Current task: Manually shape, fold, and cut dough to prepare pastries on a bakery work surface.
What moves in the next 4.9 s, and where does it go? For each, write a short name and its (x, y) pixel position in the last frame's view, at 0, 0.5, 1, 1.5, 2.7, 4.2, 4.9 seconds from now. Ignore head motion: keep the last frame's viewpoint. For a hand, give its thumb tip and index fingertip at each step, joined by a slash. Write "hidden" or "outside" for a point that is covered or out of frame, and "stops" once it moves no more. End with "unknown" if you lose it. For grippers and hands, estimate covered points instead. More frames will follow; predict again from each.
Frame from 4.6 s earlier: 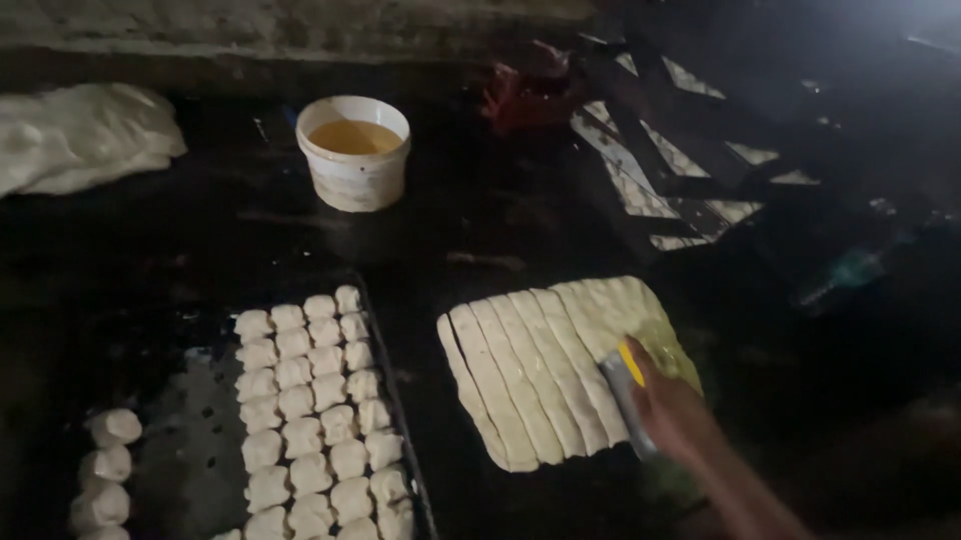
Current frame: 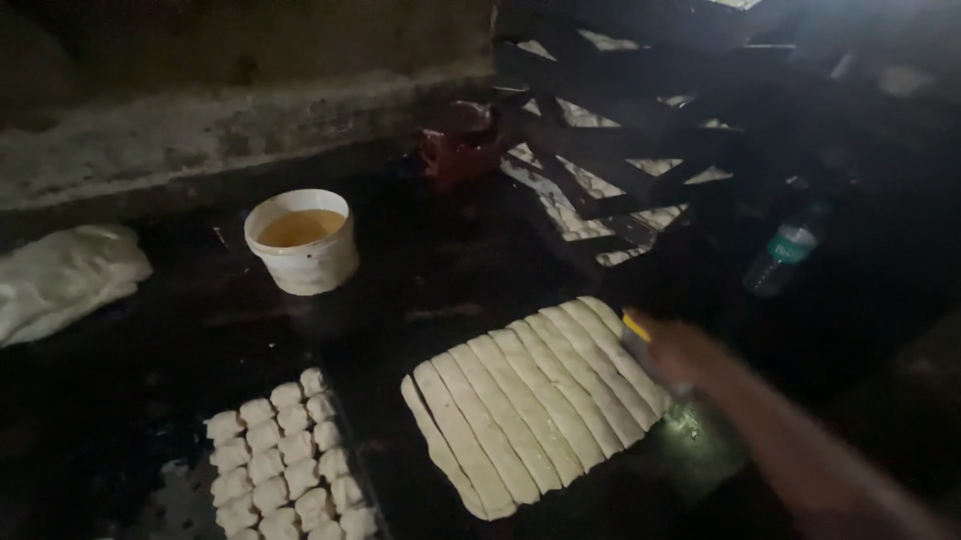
dough scraper with yellow handle: (641, 345) (701, 367) (517, 343) stops
thick dough strip: (598, 368) (598, 368) (598, 368) (605, 348) (721, 449) (693, 459) (667, 463)
thin tapered dough strip: (628, 345) (652, 351) hidden hidden (657, 329) stops
right hand: (640, 337)/(624, 301) (723, 364)/(734, 311) (575, 311)/(565, 302) (581, 319)/(574, 308) (764, 462)/(752, 423) (683, 531)/(660, 495) (615, 520)/(585, 503)

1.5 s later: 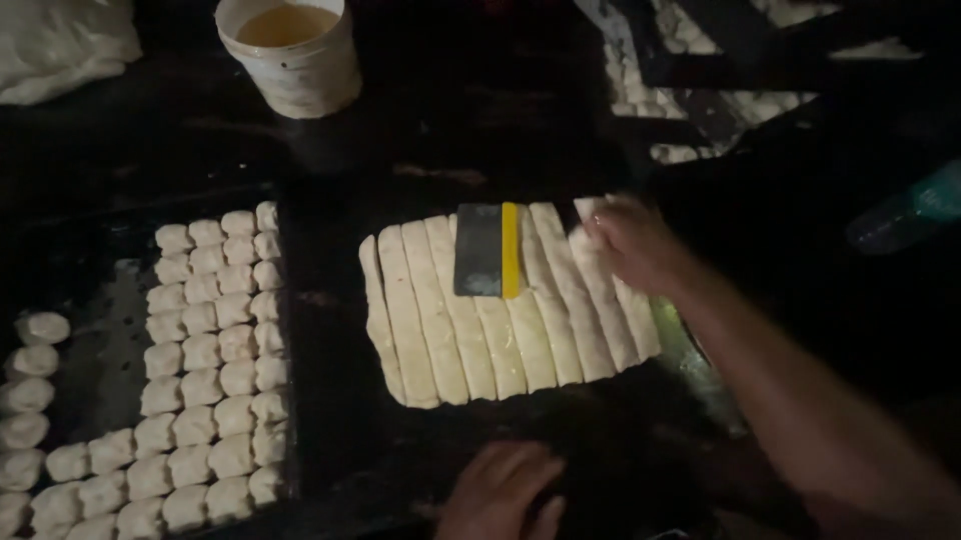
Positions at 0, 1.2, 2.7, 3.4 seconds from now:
thick dough strip: (607, 293) (702, 441) (657, 447) (613, 451)
left hand: (569, 491)/(570, 445) (659, 460)/(648, 476) (563, 470)/(549, 447) (488, 474)/(482, 463)
right hand: (600, 247)/(595, 232) (756, 462)/(761, 419) (625, 499)/(615, 458) (543, 475)/(519, 448)

